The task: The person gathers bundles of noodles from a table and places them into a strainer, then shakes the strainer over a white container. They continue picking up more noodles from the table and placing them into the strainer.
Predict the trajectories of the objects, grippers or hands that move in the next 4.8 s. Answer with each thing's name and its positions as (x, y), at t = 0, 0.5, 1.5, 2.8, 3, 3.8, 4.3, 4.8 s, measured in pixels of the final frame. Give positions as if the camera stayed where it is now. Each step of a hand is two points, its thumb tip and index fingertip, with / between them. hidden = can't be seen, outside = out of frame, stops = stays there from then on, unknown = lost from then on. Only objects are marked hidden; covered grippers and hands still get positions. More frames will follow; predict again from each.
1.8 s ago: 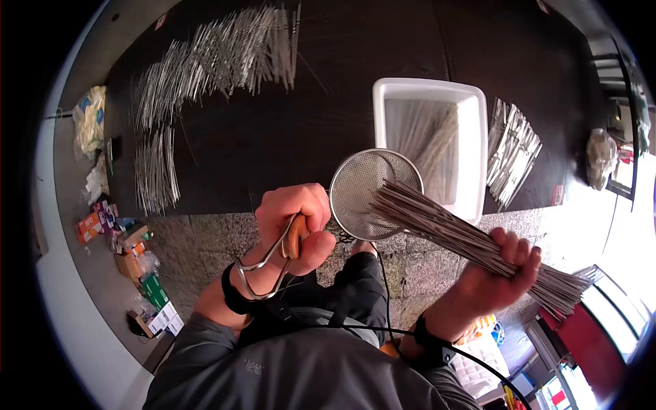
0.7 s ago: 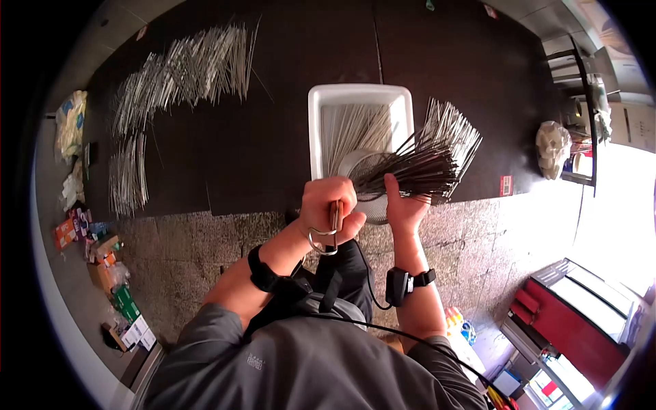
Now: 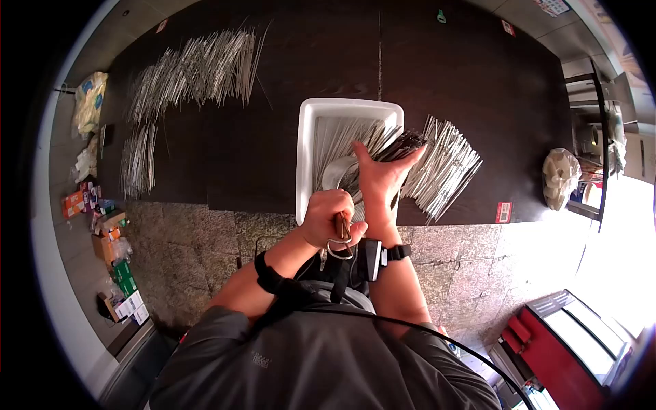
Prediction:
metal strainer with wooden handle: (346, 184) (330, 201) (319, 202) (295, 190) (285, 190) (301, 189) (326, 195) (271, 218)
thick bundle of metallic noodle-like sticks: (385, 157) (364, 188) (372, 172) (377, 167) (382, 171) (430, 188) (400, 187) (440, 205)
left hand: (363, 222)/(344, 218) (308, 200)/(299, 208) (305, 215)/(290, 219) (264, 196)/(257, 201) (254, 204)/(250, 207) (277, 195)/(271, 201) (291, 208)/(285, 212) (266, 260)/(260, 231)
right hand: (359, 144)/(428, 145) (378, 162)/(377, 163) (375, 158)/(406, 139) (399, 122)/(391, 136) (421, 133)/(409, 143) (489, 173)/(468, 177) (442, 159)/(431, 165) (512, 210)/(476, 214)

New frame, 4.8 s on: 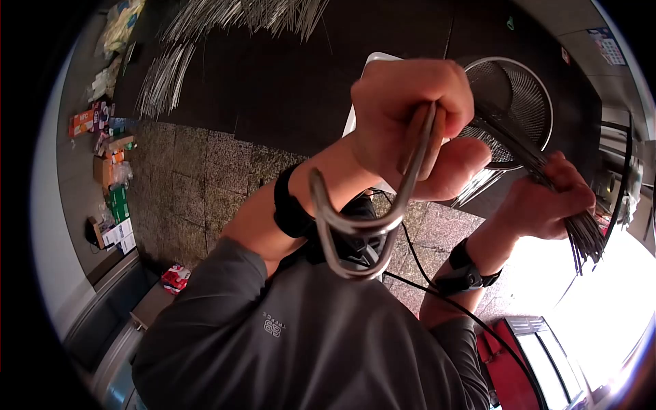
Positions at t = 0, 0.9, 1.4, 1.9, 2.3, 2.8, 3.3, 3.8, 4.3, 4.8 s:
metal strainer with wooden handle: (498, 113) (446, 128) (444, 141) (455, 140) (458, 147) (457, 136) (459, 140) (460, 130) (466, 133) (470, 138)
thick bundle of metallic noodle-like sticks: (541, 172) (476, 148) (458, 147) (469, 155) (469, 148) (481, 153) (473, 144) (477, 151) (478, 161) (490, 155)
left hand: (476, 153)/(447, 127) (412, 123)/(397, 126) (421, 141)/(406, 141) (425, 133)/(413, 136) (437, 144)/(416, 142) (427, 130)/(410, 134) (439, 141)/(422, 139) (434, 129)/(417, 131) (444, 132)/(427, 133) (446, 142)/(427, 141)
right hand: (593, 189)/(566, 187) (494, 131)/(495, 131) (459, 129)/(461, 128) (470, 136)/(473, 137) (458, 133)/(462, 130) (494, 139)/(493, 140) (471, 129)/(480, 123) (469, 142)/(492, 132) (474, 147)/(485, 150) (502, 141)/(502, 141)

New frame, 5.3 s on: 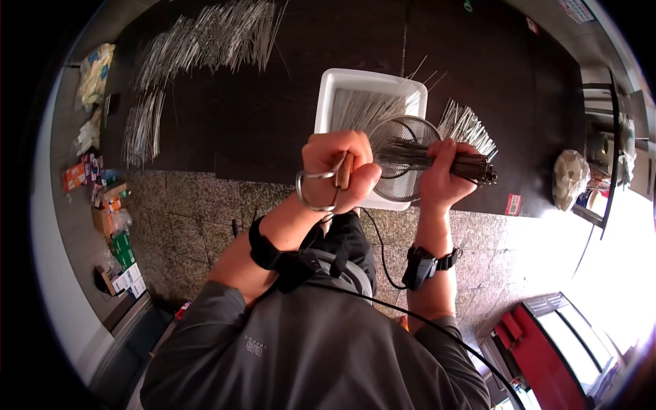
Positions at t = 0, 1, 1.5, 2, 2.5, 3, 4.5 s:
metal strainer with wooden handle: (401, 158) (422, 156) (406, 150) (410, 156) (422, 124) (408, 93) (327, 106)
thick bundle of metallic noodle-like sticks: (438, 161) (399, 133) (443, 157) (438, 158) (505, 178) (490, 158) (463, 147)
left hand: (373, 166)/(354, 170) (393, 172)/(366, 170) (372, 152)/(354, 158) (386, 168)/(362, 166) (348, 170)/(332, 164) (283, 97)/(288, 111) (224, 113)/(229, 131)
right hand: (447, 142)/(450, 143) (379, 127)/(395, 113) (430, 147)/(452, 135) (430, 140)/(437, 139) (562, 202)/(537, 213) (551, 213)/(538, 218) (476, 140)/(483, 152)

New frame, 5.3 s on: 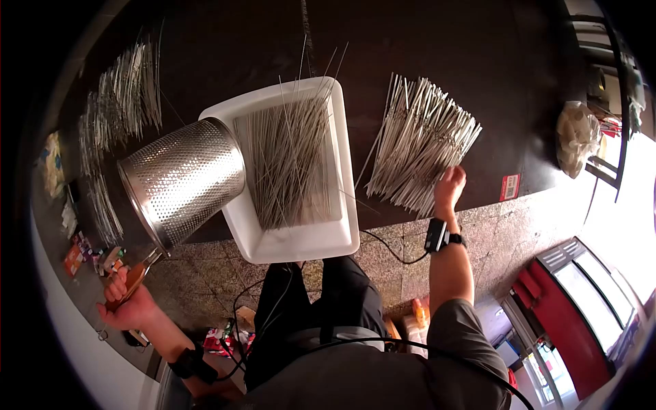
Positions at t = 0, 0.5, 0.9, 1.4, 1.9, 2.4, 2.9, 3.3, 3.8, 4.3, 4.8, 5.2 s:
metal strainer with wooden handle: (182, 182) (165, 194) (146, 215) (148, 214) (153, 210) (154, 213) (155, 217) (153, 222) (150, 225) (149, 225) (129, 238) (121, 256)
small bunch of thin noodle-like sticks: (303, 138) (303, 138) (303, 138) (303, 138) (301, 134) (310, 140) (309, 170) (295, 185) (273, 170) (273, 170) hidden hidden
left hand: (99, 298)/(115, 302) (95, 292)/(106, 295) (91, 300)/(102, 301) (90, 294)/(101, 297) (92, 292)/(104, 295) (94, 294)/(107, 297) (98, 299)/(110, 302) (97, 301)/(109, 303) (98, 303)/(110, 304) (98, 304)/(110, 306) (99, 309)/(108, 308) (102, 319)/(111, 319)
right hand: (449, 164)/(456, 164) (346, 246)/(348, 241) (314, 196)/(331, 189) (318, 137)/(324, 134) (284, 129)/(324, 125) (295, 132)/(303, 139) (311, 146)/(306, 155) (289, 168)/(293, 170) (288, 172)/(327, 163) (257, 161)/(288, 136) (286, 165)/(290, 156) (295, 164)/(310, 155)

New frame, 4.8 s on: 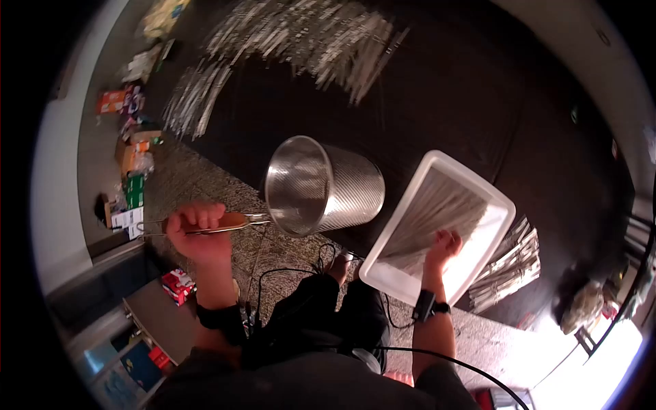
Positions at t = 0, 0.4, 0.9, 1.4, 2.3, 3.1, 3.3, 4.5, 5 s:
metal strainer with wooden handle: (321, 188) (280, 190) (199, 169) (177, 133) (217, 102) (211, 92) (210, 92) (203, 88) (203, 90)
single thin noodle-like stick: (382, 108) (382, 108) (382, 108) (382, 108) hidden hidden hidden (332, 69) (336, 61)
left hand: (172, 210)/(191, 222) (157, 220)/(175, 233) (140, 191)/(148, 198) (153, 144)/(155, 149) (169, 113)/(173, 122) (172, 114)/(173, 116) stops
right hand: (448, 231)/(452, 227) (453, 235)/(459, 234) (380, 292)/(396, 292) (287, 260)/(311, 235) (369, 62)/(398, 68) (303, 35)/(320, 27) (296, 37)/(311, 28) (303, 40)/(308, 42) (310, 34)/(312, 39)

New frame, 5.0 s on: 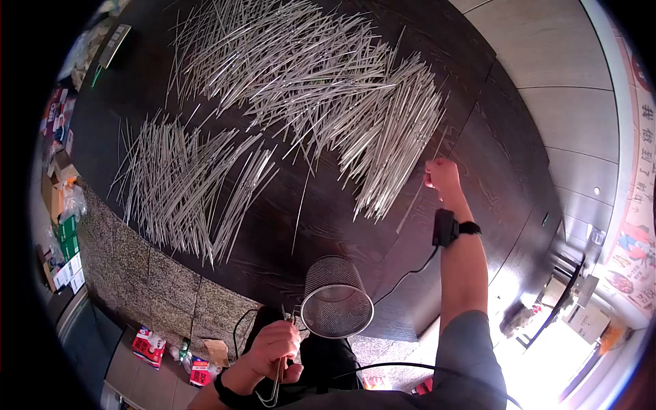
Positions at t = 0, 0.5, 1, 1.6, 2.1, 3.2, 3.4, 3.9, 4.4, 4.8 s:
metal strainer with wooden handle: (336, 299) (329, 299) (295, 300) (282, 283) (300, 285) (316, 278) (318, 278) (316, 270) (319, 273) (320, 274)
bundle of long metallic noodle-like sticks: (404, 152) (396, 138) (396, 130) (407, 144) (411, 162) (439, 178) (465, 200) (459, 232) (440, 220) (421, 224)
left hand: (305, 362)/(290, 353) (303, 363)/(286, 355) (277, 358)/(263, 354) (243, 348)/(234, 344) (261, 355)/(251, 348) (269, 354)/(257, 345) (268, 351)/(260, 343) (266, 338)/(263, 337) (267, 338)/(261, 327) (268, 339)/(262, 328)
right hand: (426, 161)/(425, 167) (388, 119)/(404, 132) (385, 116)/(390, 125) (402, 127)/(400, 125) (418, 152)/(414, 147) (448, 162)/(454, 164) (466, 186)/(474, 187) (428, 211)/(443, 211) (418, 205)/(434, 204) (397, 208)/(415, 204)

